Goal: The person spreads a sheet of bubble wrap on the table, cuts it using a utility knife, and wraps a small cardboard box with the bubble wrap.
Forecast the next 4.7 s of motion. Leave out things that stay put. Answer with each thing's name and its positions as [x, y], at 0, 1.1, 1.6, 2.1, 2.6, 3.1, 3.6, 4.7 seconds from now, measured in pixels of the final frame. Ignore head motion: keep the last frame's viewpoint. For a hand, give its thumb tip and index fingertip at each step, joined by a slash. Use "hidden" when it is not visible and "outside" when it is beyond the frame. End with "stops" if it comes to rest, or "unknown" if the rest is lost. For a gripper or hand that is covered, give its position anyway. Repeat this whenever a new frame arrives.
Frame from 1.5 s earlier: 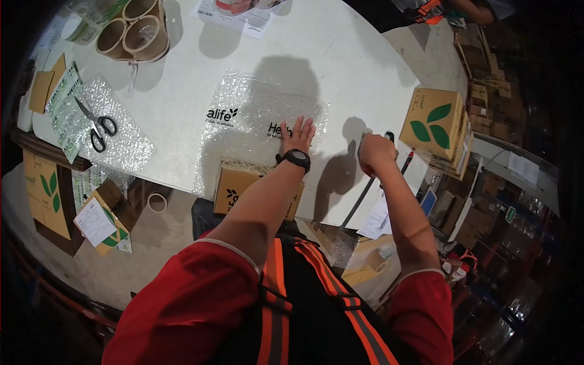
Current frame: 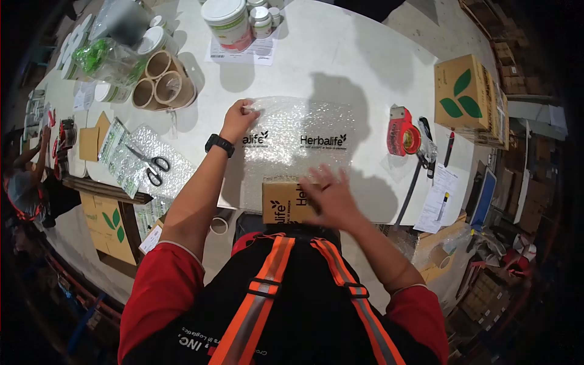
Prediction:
Herbalife-printed bubble wrap sheet: [297, 155] [296, 199] [294, 228] [300, 169] [305, 150] [306, 146] [307, 148] [289, 170]
small Herbalife cardboard box: [290, 201] [398, 185] [398, 185] [398, 185] [398, 185] [398, 185] [398, 185] [337, 183]
left hand: [256, 110]/[255, 111] [258, 213]/[265, 209] [205, 286]/[207, 280] [271, 103]/[275, 106] [281, 83]/[278, 90] [284, 88]/[273, 75] [313, 162]/[307, 132] [299, 217]/[291, 195]
right hand: [312, 210]/[308, 173] [354, 152]/[358, 125] [346, 149]/[350, 152] [379, 142]/[349, 142] [360, 128]/[357, 133] [359, 128]/[365, 129] [320, 151]/[338, 135] [346, 215]/[356, 180]

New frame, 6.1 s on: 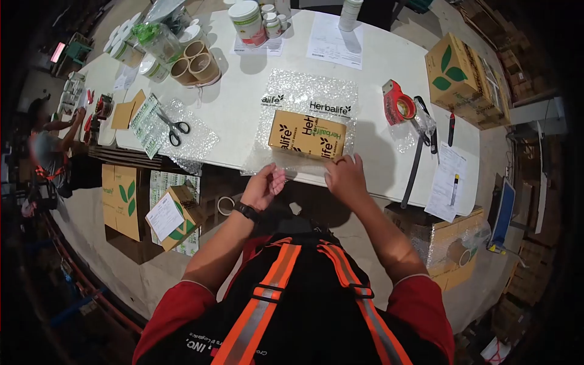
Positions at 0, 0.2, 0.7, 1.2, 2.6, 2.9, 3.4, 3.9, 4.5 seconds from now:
Herbalife-printed bubble wrap sheet: [306, 117] [310, 113] [311, 110] [309, 108] [296, 141] [296, 145] [304, 131] [303, 125] [304, 131]
small Herbalife cardboard box: [308, 136] [308, 136] [309, 132] [312, 133] [296, 149] [296, 154] [304, 147] stops
left hand: [270, 164]/[276, 168] [284, 171]/[284, 169] [303, 145]/[304, 136] [301, 141]/[299, 135] [294, 147]/[294, 144] [293, 154]/[295, 148] [294, 154]/[295, 141] [273, 191]/[272, 185] [267, 163]/[270, 141]
right hand: [325, 177]/[328, 164] [331, 164]/[333, 162] [335, 151]/[343, 144] [320, 148]/[330, 136] [300, 159]/[315, 155] [301, 157]/[315, 156] [303, 156]/[316, 150] [307, 197]/[314, 194] [324, 179]/[335, 155]

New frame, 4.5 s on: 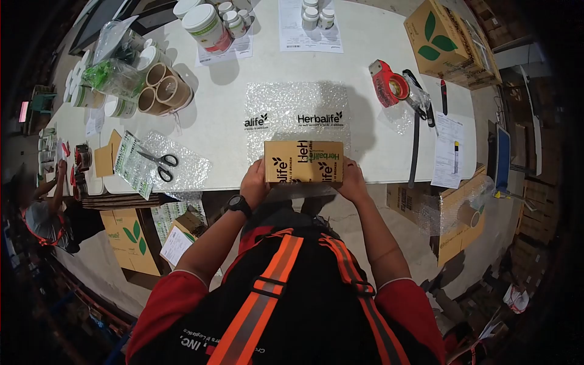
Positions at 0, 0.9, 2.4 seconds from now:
left hand: [269, 179]/[266, 156] [281, 217]/[273, 202] [302, 195]/[299, 184]
right hand: [330, 181]/[337, 155] [378, 266]/[372, 248] [334, 190]/[339, 187]

